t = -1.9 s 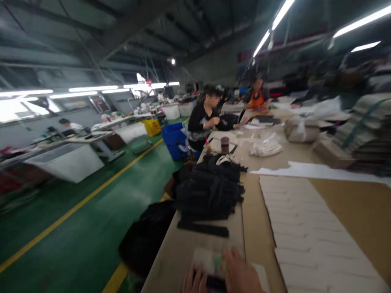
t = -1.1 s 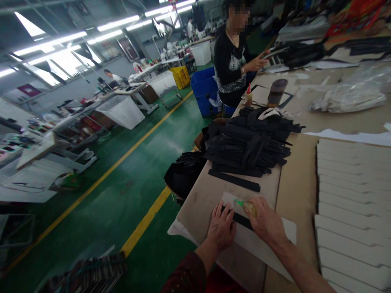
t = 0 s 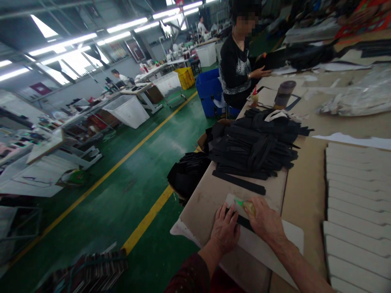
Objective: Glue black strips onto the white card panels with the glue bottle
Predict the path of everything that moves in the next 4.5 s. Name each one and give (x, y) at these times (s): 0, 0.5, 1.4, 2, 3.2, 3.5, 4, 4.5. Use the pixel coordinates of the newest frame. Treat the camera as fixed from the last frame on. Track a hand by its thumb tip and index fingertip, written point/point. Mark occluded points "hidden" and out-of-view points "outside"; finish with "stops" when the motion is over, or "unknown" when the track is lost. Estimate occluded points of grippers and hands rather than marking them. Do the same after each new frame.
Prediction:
glue bottle with green nozzle: (249, 208) (264, 219) (274, 224) (276, 223) (289, 228) (290, 230) (295, 235) (307, 242)
right hand: (247, 206)/(249, 204) (262, 217)/(263, 215) (271, 222)/(272, 221) (275, 222)/(276, 222) (288, 228)/(291, 228) (291, 229)/(293, 229) (297, 235)/(298, 235) (302, 240)/(303, 238)

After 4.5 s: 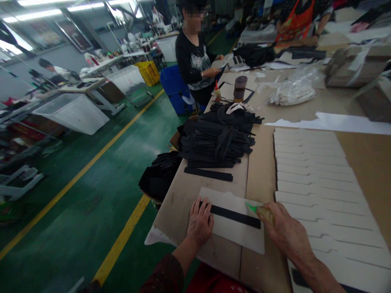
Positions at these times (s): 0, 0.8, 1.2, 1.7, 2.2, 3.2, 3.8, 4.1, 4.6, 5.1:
glue bottle with green nozzle: (265, 214) (266, 217) (268, 219) (281, 223) (285, 224) outside outside (339, 284) (348, 288) outside
left hand: (210, 215)/(212, 204) (208, 215)/(211, 204) (208, 216)/(211, 204) (208, 215)/(212, 204) (209, 215)/(211, 204) (213, 212)/(211, 203) (293, 279)/(299, 265) (292, 279)/(299, 263) (291, 279)/(297, 263) (289, 277)/(296, 263)
right hand: (261, 213)/(262, 212) (266, 218)/(265, 215) (268, 218)/(267, 216) (278, 222)/(279, 220) (281, 223)/(282, 220) outside outside/(348, 281) (340, 283)/(333, 275) (348, 285)/(342, 281) outside/(371, 291)

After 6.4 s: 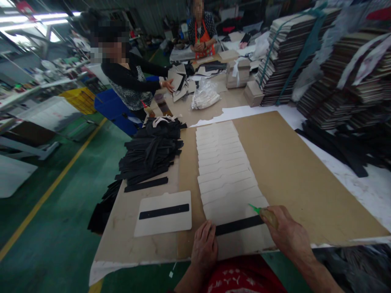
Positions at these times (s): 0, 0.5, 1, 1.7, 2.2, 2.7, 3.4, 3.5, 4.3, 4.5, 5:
glue bottle with green nozzle: (269, 217) (281, 214) (269, 219) (257, 223) (281, 203) (272, 203) (253, 206) (255, 206) (234, 212) (224, 214) (222, 215)
right hand: (267, 215)/(268, 213) (277, 213)/(279, 210) (266, 218)/(267, 215) (255, 221)/(257, 219) (276, 202)/(282, 199) (268, 202)/(271, 199) (251, 205)/(253, 203) (251, 205)/(253, 203) (229, 212)/(231, 209) (223, 214)/(224, 210) (221, 215)/(222, 211)

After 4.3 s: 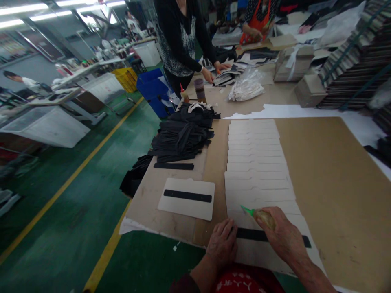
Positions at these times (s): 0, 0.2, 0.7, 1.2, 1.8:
glue bottle with green nozzle: (263, 218) (251, 217) (249, 218) (254, 205) (250, 204)
left hand: (233, 241)/(237, 228) (234, 241)/(238, 227) (234, 241)/(238, 227) (228, 226)/(232, 216) (226, 209)/(231, 200)
right hand: (258, 217)/(260, 214) (250, 217)/(251, 213) (249, 217)/(249, 214) (252, 206)/(256, 201) (247, 203)/(248, 200)

